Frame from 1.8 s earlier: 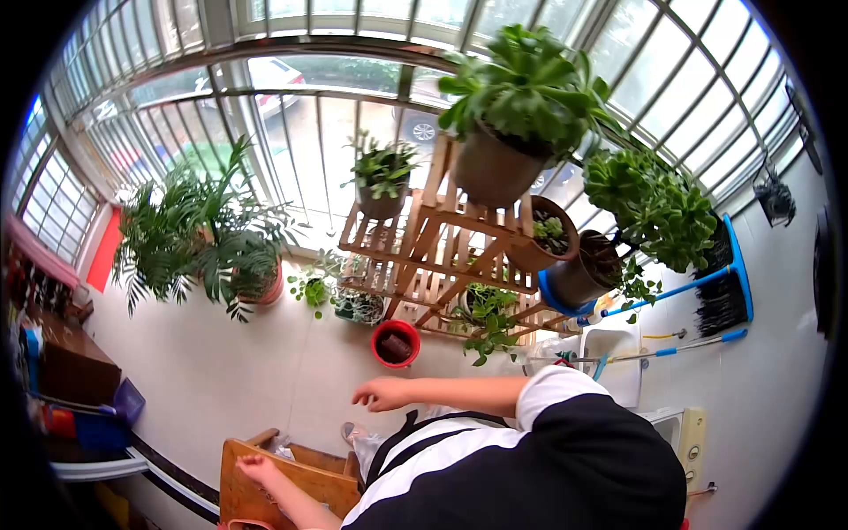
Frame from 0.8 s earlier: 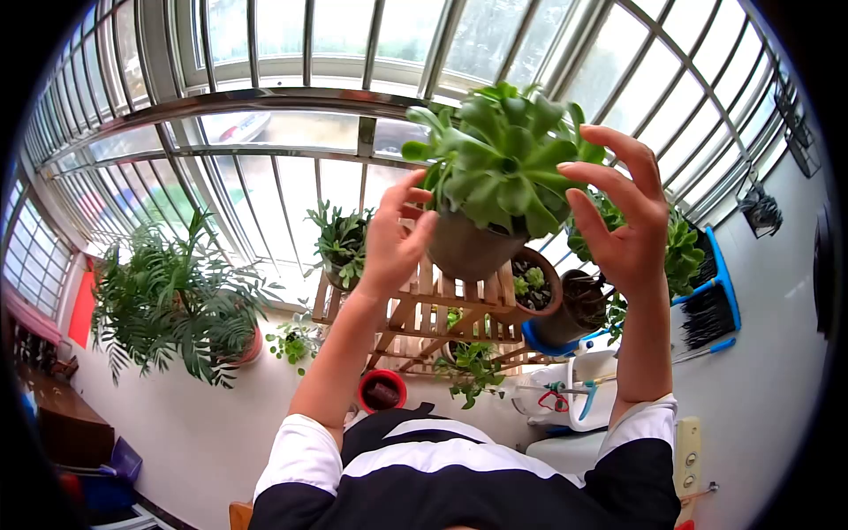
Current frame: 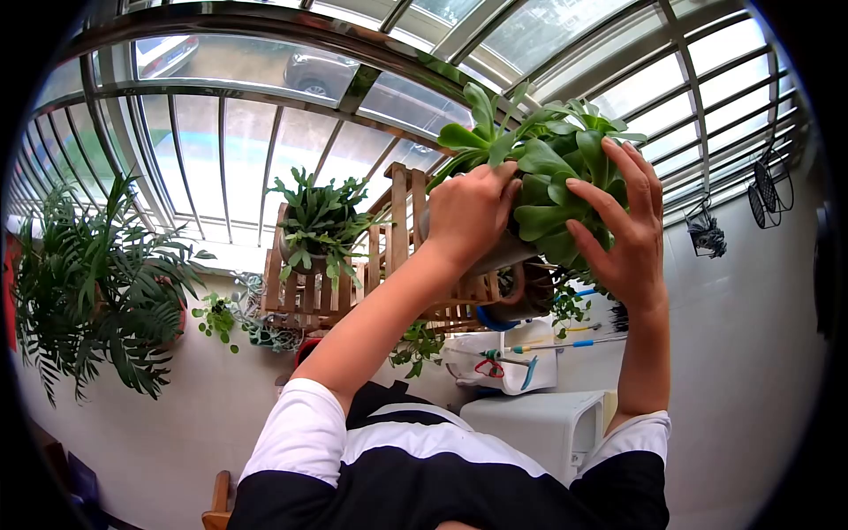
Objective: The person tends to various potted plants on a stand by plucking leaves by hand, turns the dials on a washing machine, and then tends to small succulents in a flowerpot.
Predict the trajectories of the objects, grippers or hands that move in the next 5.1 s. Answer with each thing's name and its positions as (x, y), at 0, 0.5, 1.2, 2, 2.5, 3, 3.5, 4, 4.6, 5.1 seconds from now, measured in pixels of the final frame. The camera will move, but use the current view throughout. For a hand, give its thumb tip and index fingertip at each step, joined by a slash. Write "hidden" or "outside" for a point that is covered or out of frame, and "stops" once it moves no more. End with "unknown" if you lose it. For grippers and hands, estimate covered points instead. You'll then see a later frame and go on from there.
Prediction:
left hand: (514, 184)/(513, 170) (510, 198)/(507, 192) (533, 183)/(519, 182) (526, 186)/(514, 184) (503, 193)/(514, 182) (465, 220)/(467, 215) (514, 269)/(525, 252) (522, 228)/(531, 204) (541, 229)/(528, 218) (549, 238)/(546, 220)
right hand: (583, 220)/(578, 184) (581, 224)/(582, 187) (586, 227)/(587, 196) (569, 258)/(581, 190) (573, 254)/(587, 182) (583, 284)/(613, 255) (615, 270)/(658, 244) (544, 293)/(556, 270) (535, 271)/(548, 235) (603, 267)/(617, 258)

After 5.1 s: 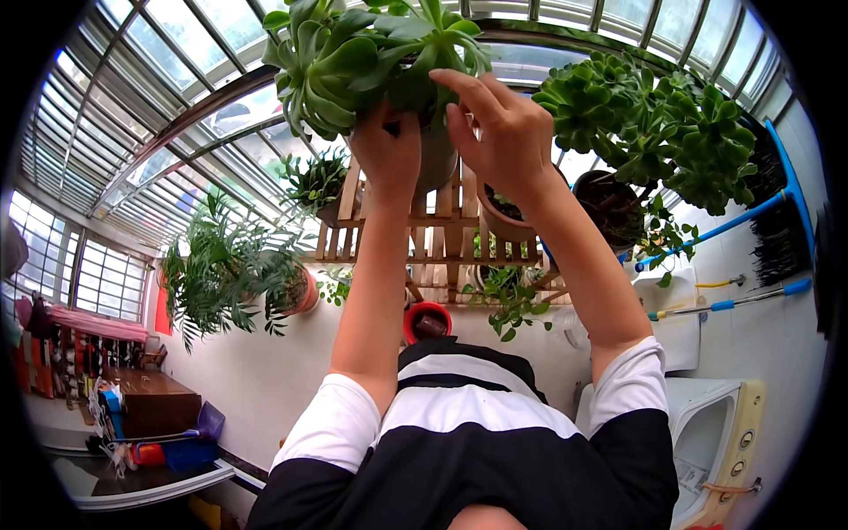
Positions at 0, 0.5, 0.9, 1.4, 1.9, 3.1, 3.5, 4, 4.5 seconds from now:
small withered yellow-brown leaves: hidden hidden (397, 191) (294, 414) (327, 481) stops
left hand: (417, 115)/(404, 100) (400, 101)/(379, 79) (381, 185)/(386, 173) (293, 418)/(290, 414) (312, 494)/(313, 490) (565, 353)/(572, 327) (601, 329)/(617, 311) (545, 264)/(540, 284) (698, 195)/(701, 190)
right hand: (461, 106)/(443, 81) (502, 29)/(495, 7) (509, 112)/(506, 89) (455, 341)/(447, 331) (381, 431)/(370, 427) (595, 369)/(586, 359) (594, 339)/(585, 332) (587, 312)/(582, 301) (740, 227)/(742, 219)

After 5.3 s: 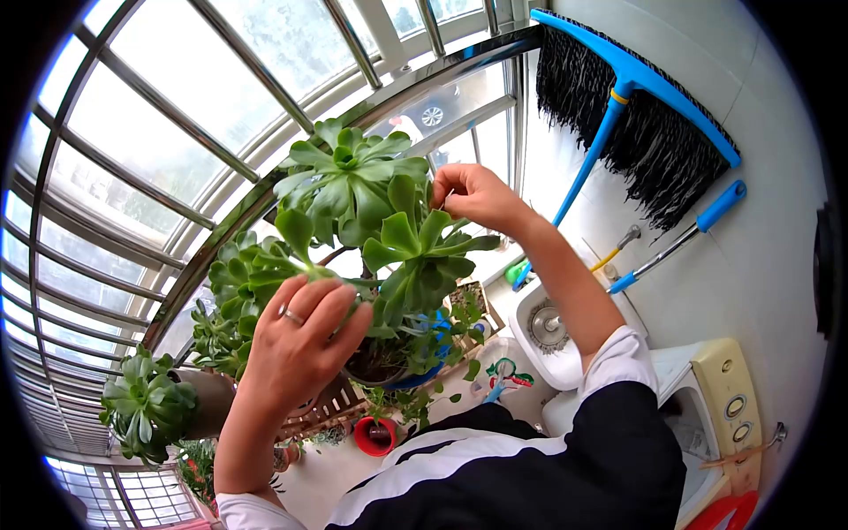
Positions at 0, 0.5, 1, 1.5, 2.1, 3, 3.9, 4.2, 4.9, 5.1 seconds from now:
left hand: (347, 330)/(363, 312) (337, 349)/(353, 329) (341, 352)/(337, 351) (353, 350)/(348, 351) (343, 364)/(347, 355) (397, 303)/(397, 253) (354, 340)/(363, 302) (353, 344)/(357, 310) (326, 300)/(320, 276) (235, 176)/(243, 170)
right hand: (445, 203)/(436, 205) (422, 226)/(418, 223) (407, 225)/(400, 224) (433, 222)/(436, 226) (410, 251)/(409, 253) (437, 223)/(413, 211) (361, 210)/(362, 202) (349, 207)/(360, 199) (374, 210)/(368, 195) (379, 213)/(375, 197)

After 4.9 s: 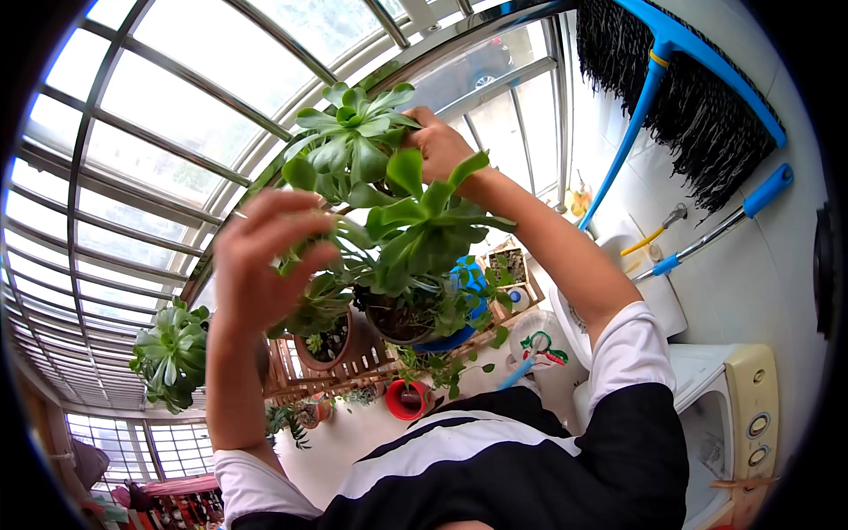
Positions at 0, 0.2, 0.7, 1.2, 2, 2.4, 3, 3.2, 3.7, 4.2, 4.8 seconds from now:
left hand: (331, 243)/(325, 219) (258, 134)/(267, 128) (319, 126)/(318, 133) (321, 149)/(326, 146) (334, 152)/(340, 150) (337, 145)/(337, 144) (333, 137)/(334, 137) (317, 124)/(317, 126) (429, 101)/(435, 90) (468, 102)/(471, 95) (397, 179)/(400, 180)
right hand: (398, 163)/(394, 149) (403, 166)/(401, 151) (406, 188)/(405, 177) (399, 190)/(395, 184) (403, 191)/(402, 180) (401, 193)/(402, 182) (416, 190)/(407, 173) (432, 178)/(427, 165) (480, 121)/(486, 114) (514, 111)/(490, 103) (460, 256)/(430, 231)

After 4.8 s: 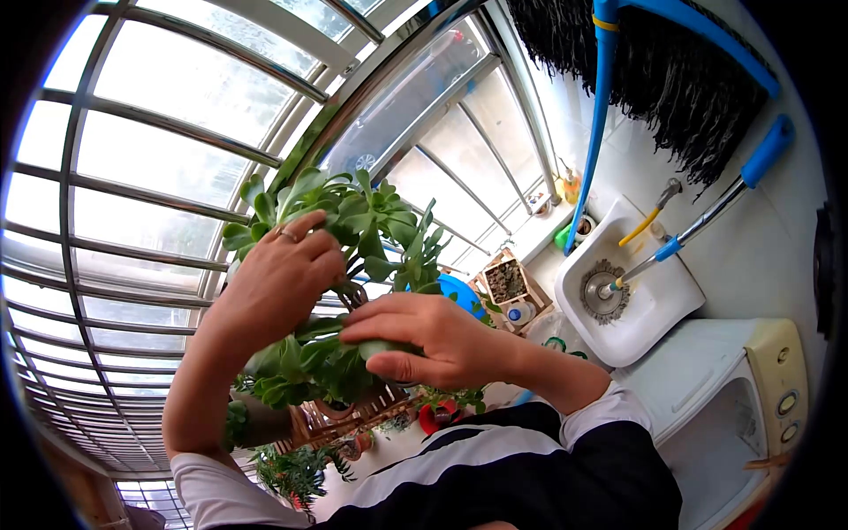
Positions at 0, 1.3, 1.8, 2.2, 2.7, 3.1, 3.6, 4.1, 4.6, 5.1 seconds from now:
bunch of dried brown succulent leaves: hidden hidden hidden hidden hidden hidden hidden hidden (352, 116) (349, 173)
left hand: (325, 271)/(329, 270) (290, 324)/(303, 309) (292, 325)/(294, 313) (292, 325)/(292, 315) (294, 323)/(303, 311) (296, 320)/(301, 311) (294, 321)/(300, 311) (298, 313)/(301, 305) (307, 292)/(313, 284) (288, 194)/(281, 195)
right hand: (376, 361)/(355, 330) (318, 219)/(309, 218) (326, 240)/(315, 232) (317, 263)/(305, 233) (309, 246)/(296, 225) (318, 219)/(328, 201) (319, 213)/(311, 212) (318, 187)/(312, 182) (348, 131)/(350, 122) (319, 218)/(328, 119)

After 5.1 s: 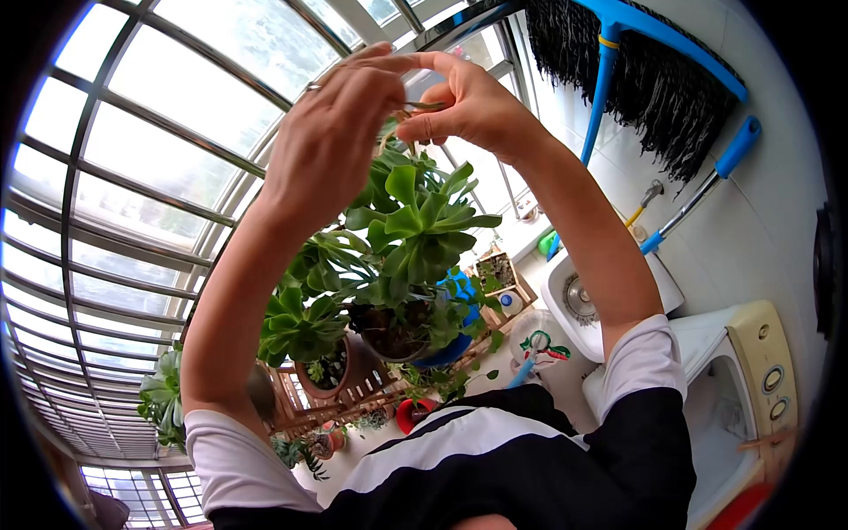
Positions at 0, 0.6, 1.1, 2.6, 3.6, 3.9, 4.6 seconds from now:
bunch of dried brown succulent leaves: (421, 107) (413, 110) (339, 147) hidden hidden hidden hidden
left hand: (394, 94)/(390, 92) (380, 145)/(394, 105) (305, 156)/(299, 155) (388, 313)/(402, 307) (387, 319)/(397, 318) (391, 318)/(402, 315) (391, 321)/(402, 314)
right hand: (399, 130)/(402, 68) (399, 129)/(386, 79) (369, 170)/(361, 112) (468, 194)/(449, 178) (423, 204)/(426, 198) (411, 211)/(418, 204) (420, 207)/(422, 198)

